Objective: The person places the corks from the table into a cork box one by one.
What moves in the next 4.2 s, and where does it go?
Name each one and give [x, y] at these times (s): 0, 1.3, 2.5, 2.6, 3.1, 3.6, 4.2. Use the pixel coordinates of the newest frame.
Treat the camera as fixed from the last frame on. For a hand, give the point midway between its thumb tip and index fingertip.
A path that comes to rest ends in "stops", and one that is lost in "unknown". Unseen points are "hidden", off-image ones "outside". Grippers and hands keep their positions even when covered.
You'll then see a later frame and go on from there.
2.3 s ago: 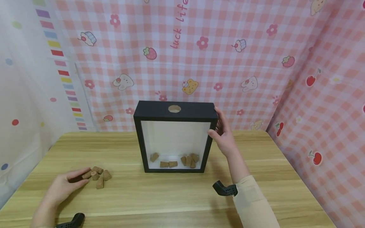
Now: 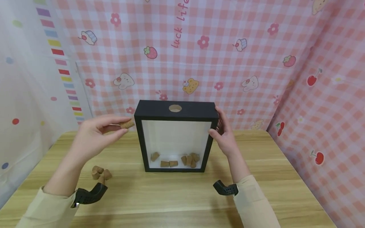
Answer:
brown cork: [128, 124] [174, 101] [163, 157] stops
left hand: [130, 125] [175, 100] [172, 114] [168, 116] [145, 127] [115, 140] [103, 157]

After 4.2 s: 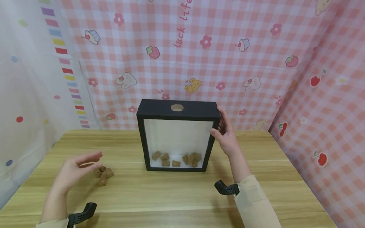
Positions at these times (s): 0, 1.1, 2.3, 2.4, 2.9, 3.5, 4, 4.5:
brown cork: [98, 174] [98, 173] [97, 173] [98, 171] [102, 163] [109, 143] [122, 123] [149, 108]
left hand: [104, 156] [101, 166] [99, 167] [99, 165] [105, 156] [110, 140] [121, 122] [147, 106]

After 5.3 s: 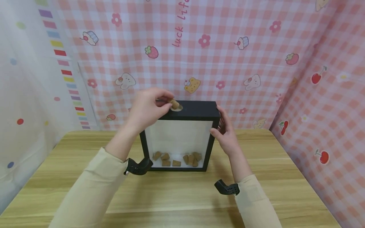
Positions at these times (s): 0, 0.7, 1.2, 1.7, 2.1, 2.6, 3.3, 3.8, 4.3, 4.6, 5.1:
brown cork: [175, 104] [178, 156] stops
left hand: [173, 102] [178, 105] [172, 110] [166, 124] [153, 139] [129, 146] [109, 152] [103, 157] [104, 162] [105, 164] [105, 165]

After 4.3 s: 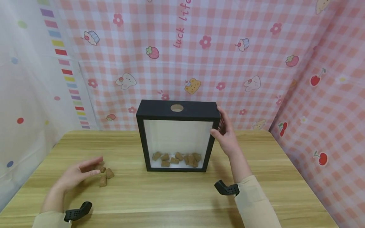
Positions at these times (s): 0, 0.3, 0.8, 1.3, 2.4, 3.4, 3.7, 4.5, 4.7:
brown cork: [100, 169] [100, 169] [99, 169] [99, 167] [117, 147] [152, 127] [164, 119] [174, 100] [175, 104]
left hand: [104, 162] [105, 164] [105, 165] [103, 163] [120, 146] [153, 126] [165, 116] [175, 98] [178, 100]

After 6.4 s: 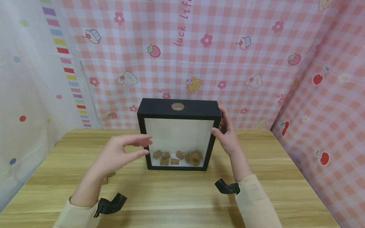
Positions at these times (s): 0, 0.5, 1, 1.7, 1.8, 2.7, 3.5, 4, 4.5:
brown cork: [105, 180] [105, 180] [105, 180] [103, 178] [104, 178] [101, 177] [103, 159] [116, 137] [139, 117]
left hand: [151, 143] [126, 150] [110, 161] [110, 173] [111, 173] [108, 173] [108, 156] [119, 136] [141, 119]

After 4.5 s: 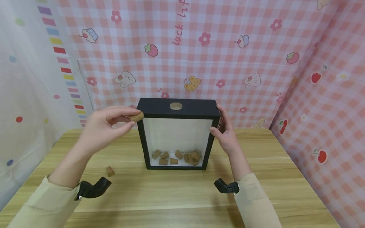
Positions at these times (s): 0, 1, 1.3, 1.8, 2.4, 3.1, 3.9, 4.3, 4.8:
brown cork: [137, 117] [174, 103] [177, 104] [178, 106] [184, 158] stops
left hand: [139, 119] [174, 103] [177, 102] [180, 104] [176, 104] [149, 130] [118, 150] [116, 159] [115, 166]

